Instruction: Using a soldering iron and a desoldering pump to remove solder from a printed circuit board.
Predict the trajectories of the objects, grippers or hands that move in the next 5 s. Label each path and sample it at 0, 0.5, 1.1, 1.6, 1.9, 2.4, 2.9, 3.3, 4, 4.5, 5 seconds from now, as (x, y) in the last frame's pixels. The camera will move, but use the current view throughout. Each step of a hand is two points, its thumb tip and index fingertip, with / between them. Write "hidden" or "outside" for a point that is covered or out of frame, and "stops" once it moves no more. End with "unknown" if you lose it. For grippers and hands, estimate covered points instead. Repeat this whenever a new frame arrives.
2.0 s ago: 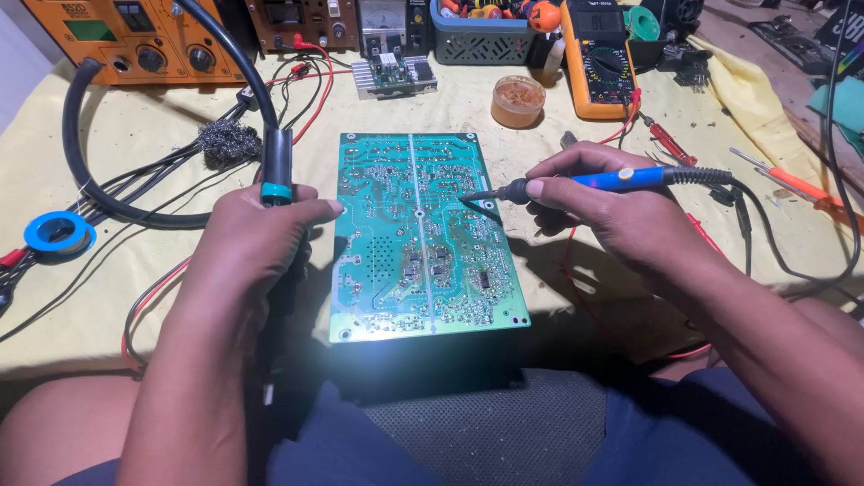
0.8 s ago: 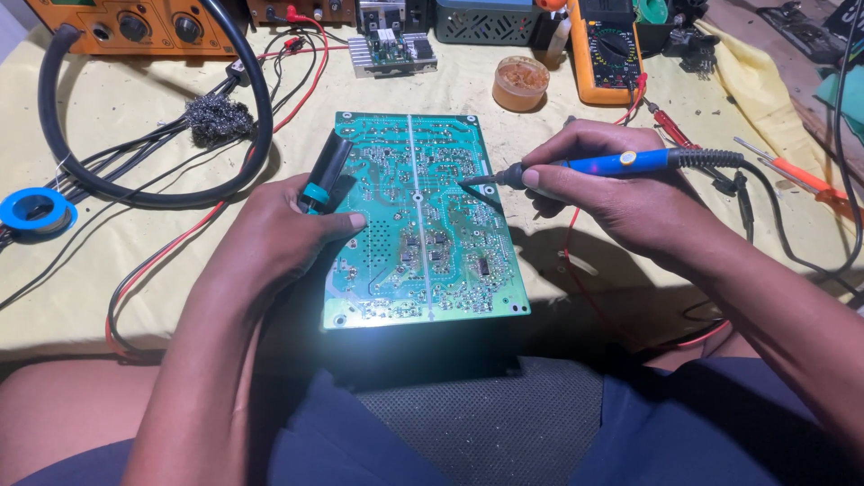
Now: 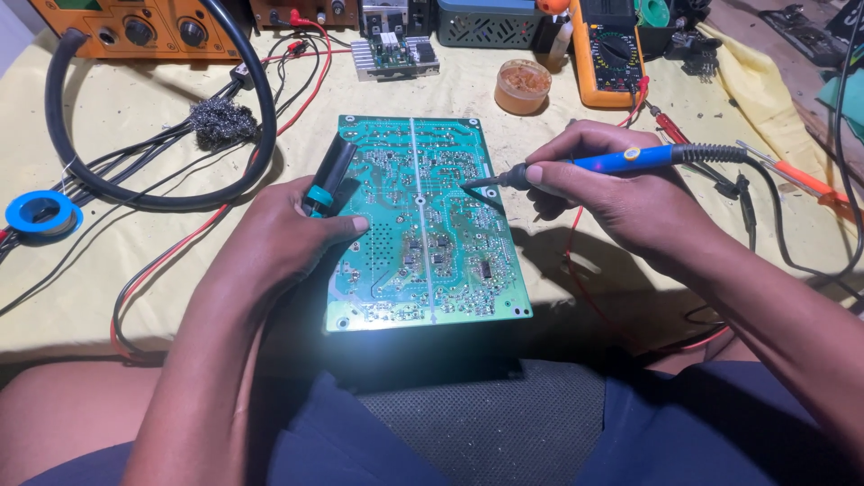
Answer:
blue soldering iron: (597, 165) (598, 177) stops
black and teal desoldering pump: (313, 208) (314, 208) (315, 208) (315, 208) (315, 208) (314, 209) (257, 150) (285, 48) (380, 72) (399, 58) (419, 57)
left hand: (365, 223)/(350, 218) (365, 223)/(352, 219) (365, 222)/(352, 218) (365, 222)/(348, 222) (363, 221)/(352, 217) (364, 221)/(351, 217) (309, 150)/(279, 133) outside (375, 28)/(372, 44) (408, 24)/(398, 34) (430, 22)/(431, 27)
right hand: (528, 173)/(528, 174) (527, 187)/(523, 183) stops

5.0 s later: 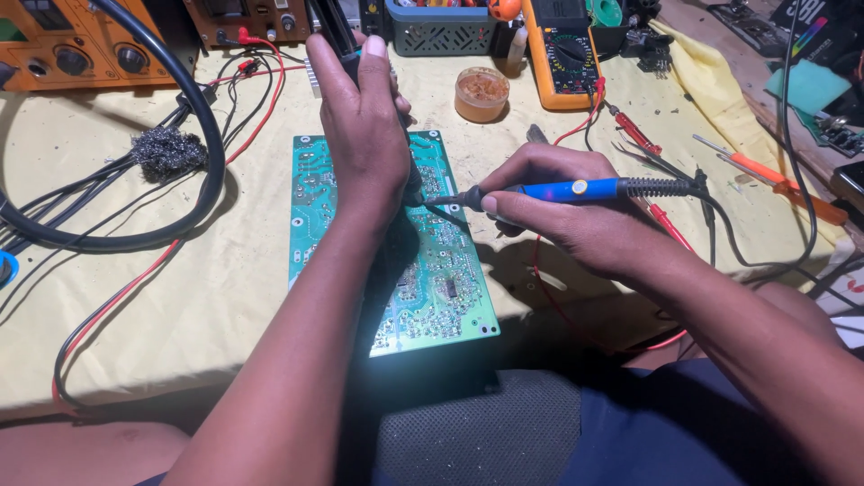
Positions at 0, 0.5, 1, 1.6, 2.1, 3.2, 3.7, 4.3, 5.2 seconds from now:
blue soldering iron: (551, 192) (587, 177) (589, 185) (601, 201) (578, 179) (546, 180) (545, 173) (532, 141) (534, 153)
black and teal desoldering pump: (362, 78) (243, 219) (217, 244) (186, 252) (211, 246) (269, 243) stops
left hand: (368, 44)/(371, 47) (46, 104)/(246, 191) (143, 166)/(223, 198) (93, 188)/(176, 198) (295, 213)/(263, 230) (324, 248)/(320, 228) (324, 249)/(319, 240) (325, 251)/(309, 251) (323, 251)/(313, 254)
right hand: (484, 203)/(482, 199) (520, 176)/(520, 171) (521, 184)/(522, 178) (552, 178)/(514, 167) (516, 176)/(498, 144) (476, 185)/(486, 192) (472, 179)/(486, 189) (461, 164)/(478, 173) (458, 173)/(471, 180)

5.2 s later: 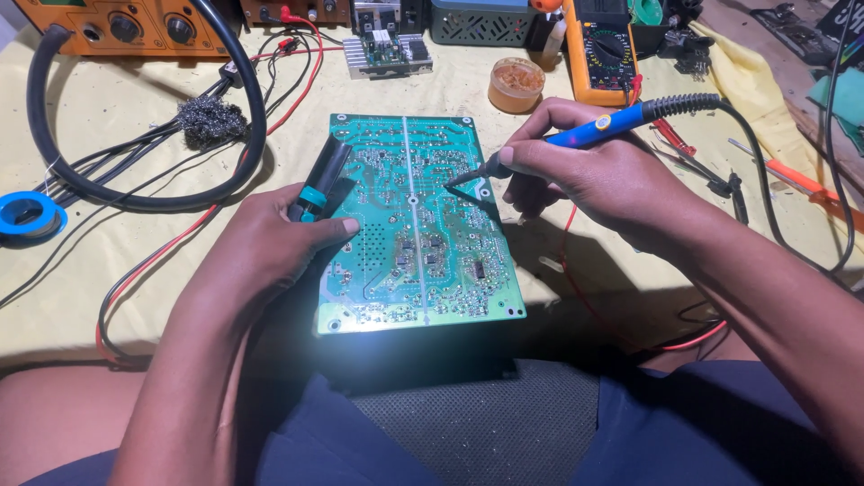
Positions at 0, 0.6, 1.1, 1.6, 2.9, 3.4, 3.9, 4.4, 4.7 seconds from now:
black and teal desoldering pump: (305, 209) (306, 210) (307, 209) (308, 208) (309, 211) (222, 95) (307, 72) (349, 78) (357, 79)
left hand: (355, 224)/(344, 227) (355, 225)/(336, 233) (354, 225)/(337, 232) (355, 225)/(342, 230) (356, 224)/(348, 226) (246, 64)/(169, 45) (296, 25)/(285, 40) (345, 35)/(337, 50) (355, 35)/(346, 55)

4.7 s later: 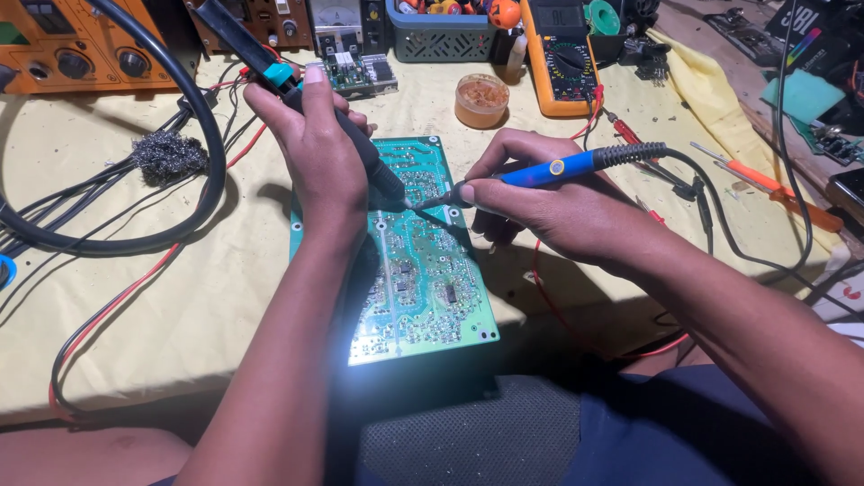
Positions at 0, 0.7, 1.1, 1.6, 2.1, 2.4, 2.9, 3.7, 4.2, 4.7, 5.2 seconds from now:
blue soldering iron: (533, 175) (535, 175) (578, 164) (600, 190) (596, 194) (594, 192) (592, 193) (576, 198) stops
black and teal desoldering pump: (315, 111) (337, 95) (272, 110) (215, 257) (205, 234) (197, 234) (240, 257) (265, 266) stops
left hand: (308, 69)/(303, 87) (342, 57)/(343, 71) (245, 39)/(271, 70) (41, 133)/(201, 214) (153, 174)/(206, 193) (127, 169)/(201, 203) (291, 169)/(251, 203) (324, 277)/(310, 270) (320, 277)/(320, 252) (319, 276)/(320, 252) (321, 277)/(312, 272)
right hand: (459, 191)/(475, 195) (462, 189)/(476, 195) (503, 168)/(519, 173) (521, 186)/(537, 190) (521, 191)/(532, 195) (521, 188)/(530, 193) (519, 192)/(530, 199) (506, 203)/(521, 205) (503, 199)/(520, 203) stops

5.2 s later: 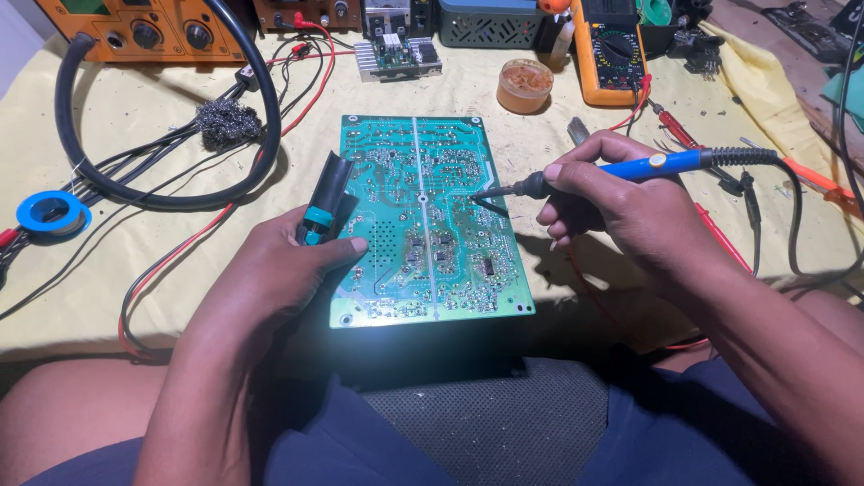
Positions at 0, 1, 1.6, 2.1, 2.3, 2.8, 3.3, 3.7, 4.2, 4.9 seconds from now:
blue soldering iron: (621, 170) (607, 148) (606, 146) (606, 147) (606, 144) (605, 145) (604, 148) (607, 147) (610, 154) (607, 154)
black and teal desoldering pump: (313, 231) (313, 234) (314, 232) (314, 231) (315, 231) (314, 234) (315, 235) (316, 234) (316, 234) (256, 98)
left hand: (363, 242)/(354, 238) (363, 243)/(348, 254) (360, 244)/(343, 255) (362, 241)/(366, 233) (362, 243)/(366, 231) (362, 242)/(366, 229) (361, 243)/(366, 224) (361, 242)/(367, 227) (361, 242)/(366, 224) (237, 30)/(236, 49)
right hand: (549, 170)/(564, 181) (528, 163)/(540, 179) (528, 164)/(542, 180) (526, 165)/(539, 179) (527, 162)/(541, 178) (526, 165)/(537, 179) (524, 166)/(536, 182) (525, 164)/(538, 182) (532, 172)/(538, 182) (529, 171)/(539, 182)

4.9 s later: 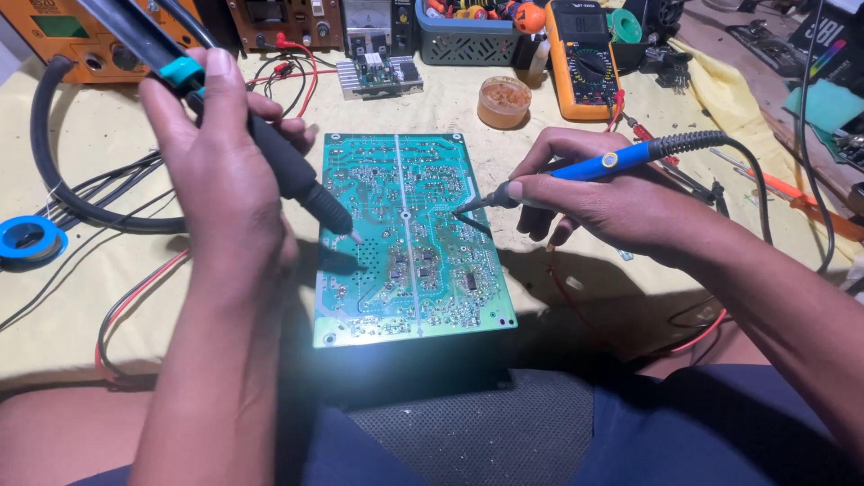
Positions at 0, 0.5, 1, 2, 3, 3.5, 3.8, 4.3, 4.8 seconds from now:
blue soldering iron: (581, 170) (582, 170) (581, 171) (640, 175) (632, 187) (562, 263) (566, 277) (664, 251) (668, 202)
black and teal desoldering pump: (236, 121) (338, 110) (355, 126) (313, 159) (283, 196) (257, 204) (265, 209) (216, 219) (234, 226)
left hand: (217, 57)/(216, 75) (321, 70)/(326, 88) (347, 84)/(350, 104) (202, 58)/(322, 128) (233, 133)/(285, 156) (175, 143)/(247, 159) (178, 151)/(255, 162) (118, 160)/(186, 175) (233, 111)/(255, 173)
right hand: (507, 187)/(518, 198) (509, 187)/(519, 197) (508, 187)/(517, 200) (561, 171)/(573, 180) (554, 179)/(562, 189) (475, 322)/(489, 237) (473, 321)/(489, 249) (582, 297)/(586, 235) (606, 187)/(569, 163)

